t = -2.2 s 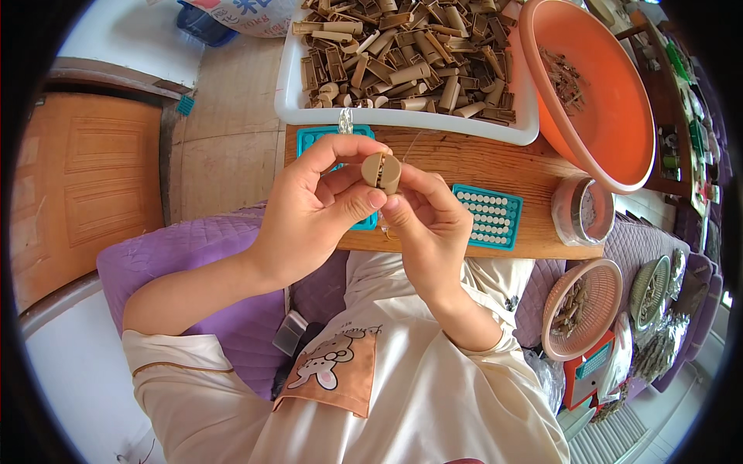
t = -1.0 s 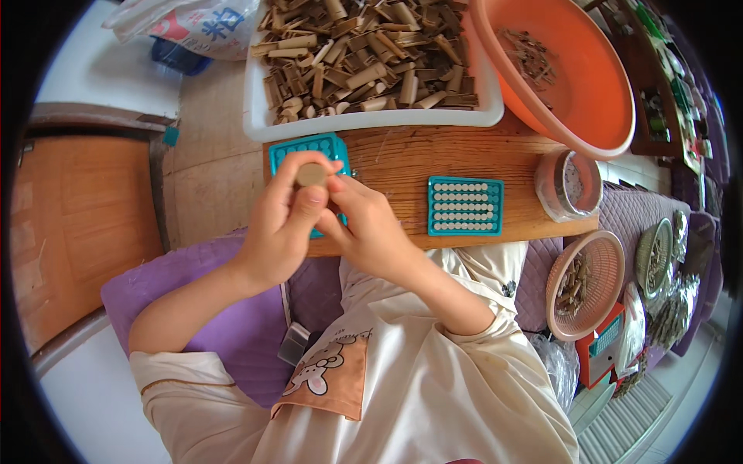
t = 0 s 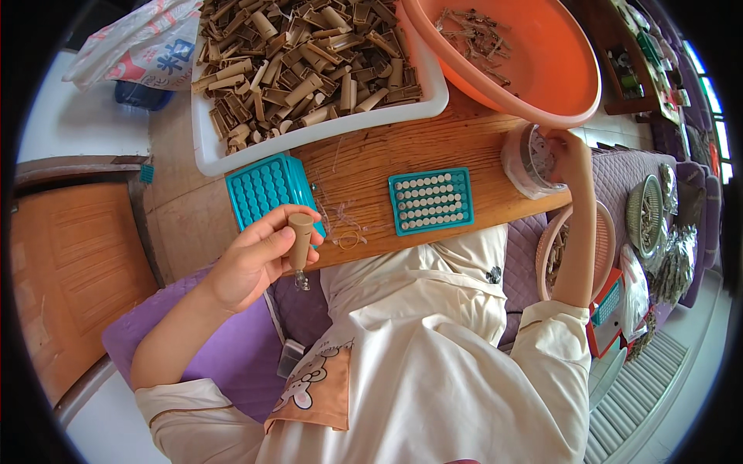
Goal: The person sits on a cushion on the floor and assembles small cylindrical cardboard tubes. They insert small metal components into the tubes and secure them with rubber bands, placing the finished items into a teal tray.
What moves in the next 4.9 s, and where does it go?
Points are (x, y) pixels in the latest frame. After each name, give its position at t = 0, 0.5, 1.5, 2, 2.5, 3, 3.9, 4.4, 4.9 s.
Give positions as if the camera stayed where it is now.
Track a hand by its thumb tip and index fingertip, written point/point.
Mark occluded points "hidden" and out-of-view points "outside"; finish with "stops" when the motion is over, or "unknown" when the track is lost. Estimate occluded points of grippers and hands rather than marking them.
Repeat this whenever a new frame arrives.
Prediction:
tan cylindrical tube with LED wire: (300, 240) (301, 235) (296, 233) (316, 256) (595, 240) hidden hidden hidden hidden
bundled LED wire with switch module: hidden hidden hidden hidden hidden hidden hidden (516, 43) (534, 53)
small white plastic tab: hidden (493, 158) (302, 213) hidden hidden hidden hidden hidden hidden
left hand: (294, 228)/(312, 217) (286, 215)/(306, 204) (282, 212)/(307, 216) (310, 235)/(330, 243) (228, 145)/(235, 117) (229, 136)/(240, 115) (218, 138)/(224, 115) (219, 153)/(231, 133) (213, 141)/(216, 124)
right hand: (553, 142)/(548, 133) (499, 147)/(499, 146) (305, 206)/(308, 208) (328, 253)/(315, 234) (586, 241)/(591, 234) (609, 181)/(613, 174) (497, 41)/(498, 36) (543, 33)/(540, 36) (545, 46)/(542, 52)

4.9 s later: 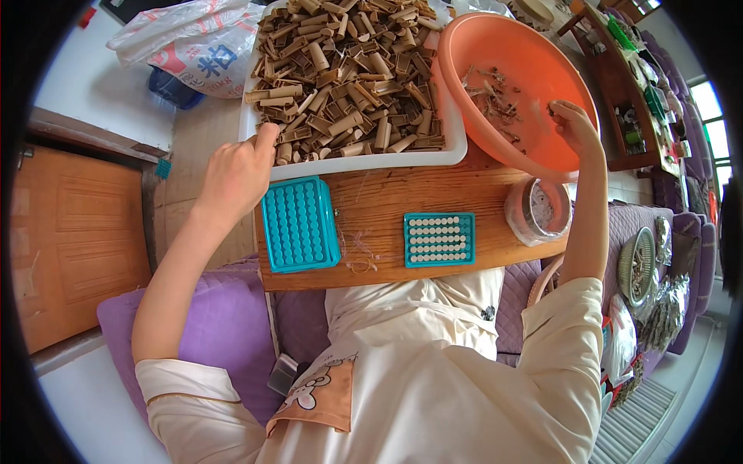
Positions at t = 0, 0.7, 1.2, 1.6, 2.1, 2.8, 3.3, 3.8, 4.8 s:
tan half-tube shell: hidden (307, 221) (310, 228) (306, 232) (312, 237) (331, 219) (324, 214) (311, 207) (335, 229)
bundled LED wire with switch module: (543, 113) (361, 189) (382, 169) (349, 222) (351, 230) (347, 226) (331, 222) (313, 207) (336, 235)
left hand: (260, 150)/(266, 136) (350, 226)/(337, 189) (340, 231)/(337, 207) (343, 233)/(341, 213) (347, 239)/(343, 221) (333, 232)/(343, 200) (332, 229)/(340, 195) (303, 198)/(316, 177) (338, 240)/(340, 210)
right hand: (553, 107)/(550, 112) (362, 204)/(364, 195) (351, 233)/(355, 201) (354, 234)/(353, 208) (356, 241)/(361, 223) (349, 238)/(359, 229) (334, 240)/(336, 229) (328, 230)/(339, 208) (330, 242)/(334, 215)

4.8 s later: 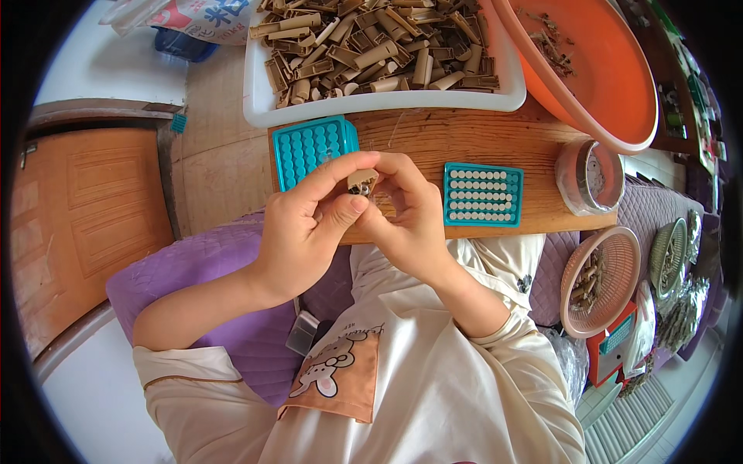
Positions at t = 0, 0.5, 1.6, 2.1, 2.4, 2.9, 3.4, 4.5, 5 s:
tan half-tube shell: (362, 183) (369, 212) (358, 210) (360, 222) hidden hidden hidden hidden hidden
bundled LED wire with switch module: (363, 190) (349, 161) (357, 175) (365, 194) (364, 193) (362, 194) hidden hidden hidden
left hand: (366, 199)/(370, 159) (367, 227)/(380, 190) (363, 229)/(359, 192) (367, 230)/(369, 213) (366, 228)/(368, 212) (366, 233)/(364, 211) (358, 219)/(357, 206) (345, 217)/(340, 195) (344, 216)/(337, 189)
right hand: (356, 199)/(361, 165) (372, 211)/(375, 187) (369, 224)/(377, 210) (380, 238)/(391, 227) (379, 240)/(390, 229) (384, 244)/(387, 232) (373, 243)/(378, 221) (369, 251)/(365, 242) (357, 250)/(352, 237)

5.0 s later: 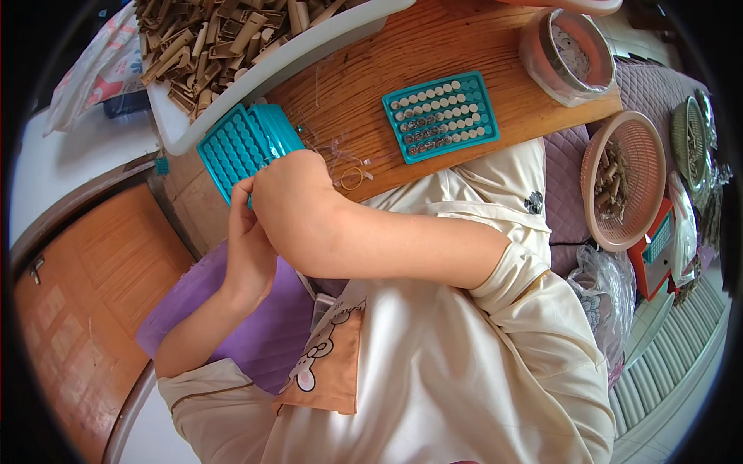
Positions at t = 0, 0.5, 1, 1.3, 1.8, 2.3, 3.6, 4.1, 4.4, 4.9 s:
bundled LED wire with switch module: hidden hidden hidden hidden (297, 169) (293, 203) (266, 207) (255, 208) (252, 208) (259, 210)
left hand: (285, 200)/(272, 175) (288, 189)/(274, 179) (283, 179)/(264, 175) (287, 184)/(269, 171) (262, 197)/(270, 164) (324, 247)/(327, 231) (283, 259)/(280, 233) (276, 255)/(272, 230) (274, 255)/(270, 229) (278, 259)/(275, 238)
right hand: (311, 228)/(304, 217) (315, 224)/(300, 197) (311, 228)/(294, 194) (314, 224)/(295, 187) (481, 97)/(481, 80) (486, 103)/(479, 90) (493, 98)/(486, 86) stops

